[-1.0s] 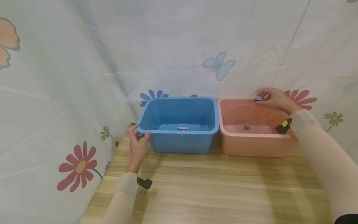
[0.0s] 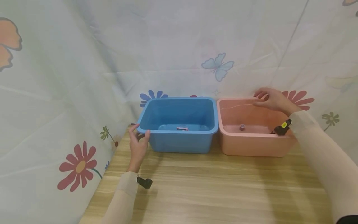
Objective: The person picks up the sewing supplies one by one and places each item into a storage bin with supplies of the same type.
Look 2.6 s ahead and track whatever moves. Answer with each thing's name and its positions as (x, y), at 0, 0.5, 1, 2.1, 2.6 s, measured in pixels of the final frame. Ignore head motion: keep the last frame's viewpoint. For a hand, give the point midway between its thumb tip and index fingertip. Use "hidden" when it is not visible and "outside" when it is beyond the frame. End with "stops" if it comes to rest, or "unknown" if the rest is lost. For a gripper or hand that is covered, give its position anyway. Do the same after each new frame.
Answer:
right hand: (248, 101) (246, 101) (246, 102) (249, 106) (251, 112)

